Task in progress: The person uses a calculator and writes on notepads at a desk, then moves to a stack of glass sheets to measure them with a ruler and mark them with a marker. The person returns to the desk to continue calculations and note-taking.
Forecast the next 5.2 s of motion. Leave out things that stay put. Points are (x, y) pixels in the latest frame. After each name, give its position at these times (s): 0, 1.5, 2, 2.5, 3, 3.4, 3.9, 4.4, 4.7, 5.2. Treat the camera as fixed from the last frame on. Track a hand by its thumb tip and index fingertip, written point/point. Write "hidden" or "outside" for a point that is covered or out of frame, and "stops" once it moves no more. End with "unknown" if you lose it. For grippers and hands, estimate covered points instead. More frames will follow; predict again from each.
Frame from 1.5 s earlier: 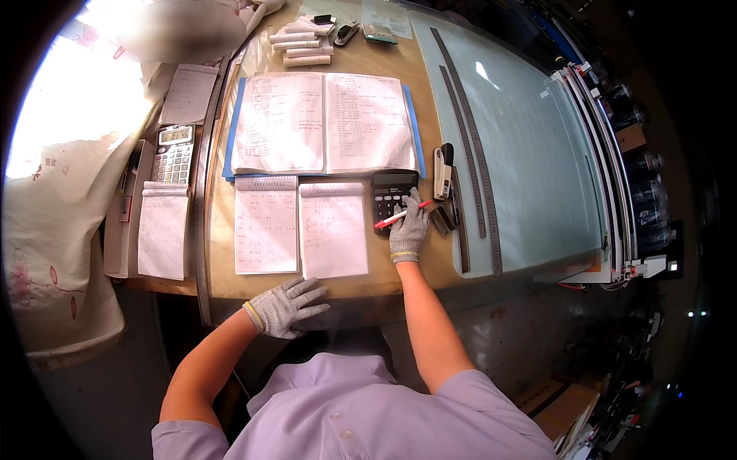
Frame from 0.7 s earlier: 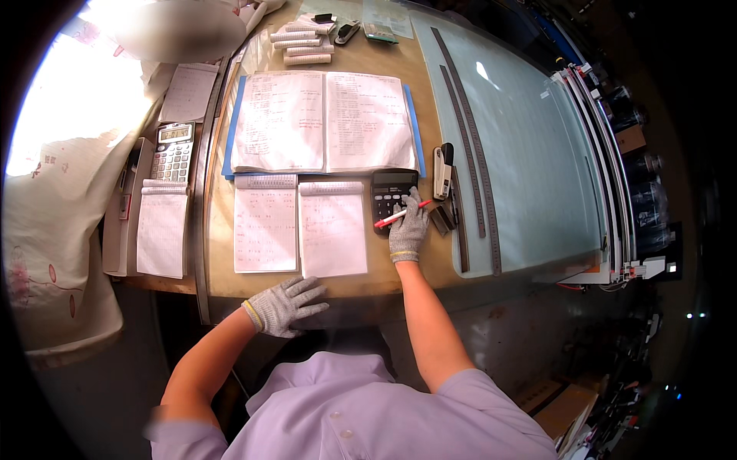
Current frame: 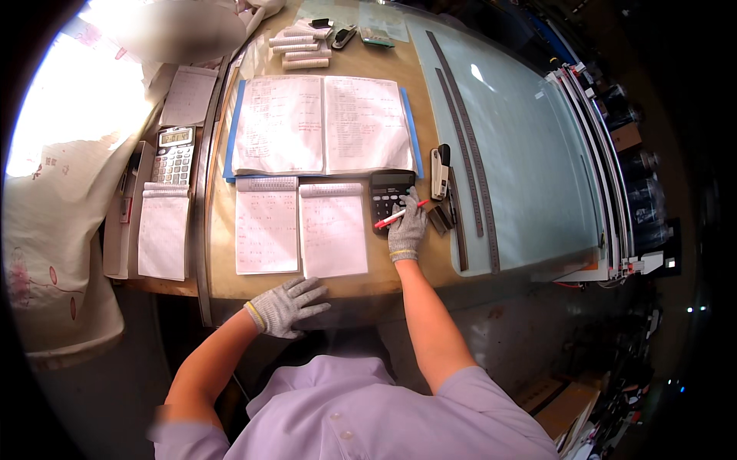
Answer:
red and white pen: (401, 214) (397, 209) (399, 211) (398, 209) (398, 208) (399, 209) (399, 209) (396, 210) (396, 240) (386, 248)
left hand: (298, 334)/(328, 306) (190, 297)/(194, 310) (189, 297)/(204, 308) stops
right hand: (397, 208)/(404, 198) (392, 206)/(404, 194) (394, 206)/(406, 195) (394, 205)/(406, 194) (394, 204)/(406, 193) (394, 205)/(406, 193) (394, 204)/(405, 194) (396, 205)/(404, 193) (393, 233)/(395, 226) (385, 244)/(384, 234)

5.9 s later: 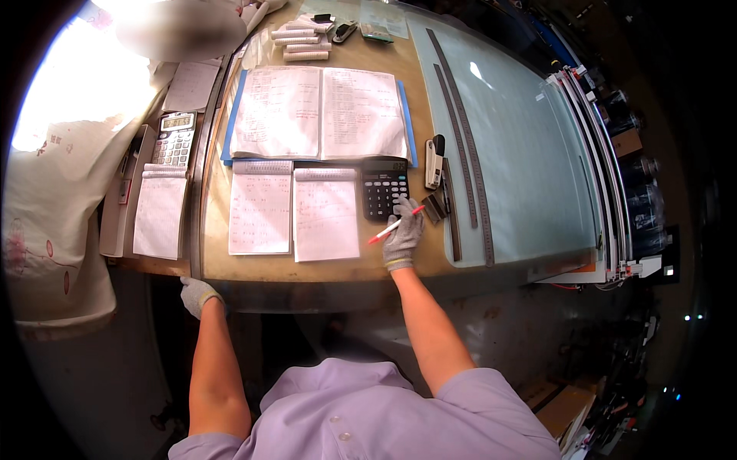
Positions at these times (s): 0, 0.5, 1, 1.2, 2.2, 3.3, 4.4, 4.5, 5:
red and white pen: (396, 224) (394, 222) (388, 219) (387, 218) (396, 225) (394, 203) stops
right hand: (388, 218)/(394, 209) (390, 216)/(394, 207) (383, 215)/(388, 204) (382, 215)/(387, 204) (392, 220)/(396, 210) (391, 199)/(399, 185) stops

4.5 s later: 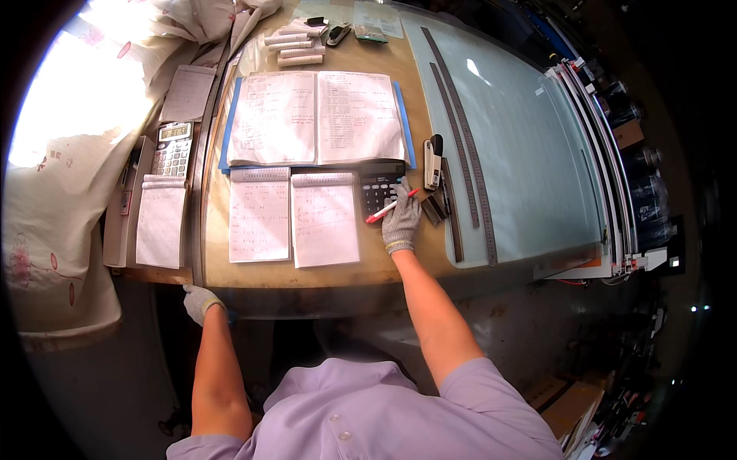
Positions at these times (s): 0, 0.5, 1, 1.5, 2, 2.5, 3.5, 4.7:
red and white pen: (391, 206) (394, 205) (376, 240) (385, 230) (404, 225) (384, 228) (381, 228) (400, 207)
right hand: (390, 202)/(397, 187) (391, 203)/(398, 190) (374, 235)/(372, 226) (382, 225)/(384, 217) (402, 214)/(406, 210) (379, 223)/(382, 213) (376, 223)/(378, 212) (396, 203)/(407, 191)

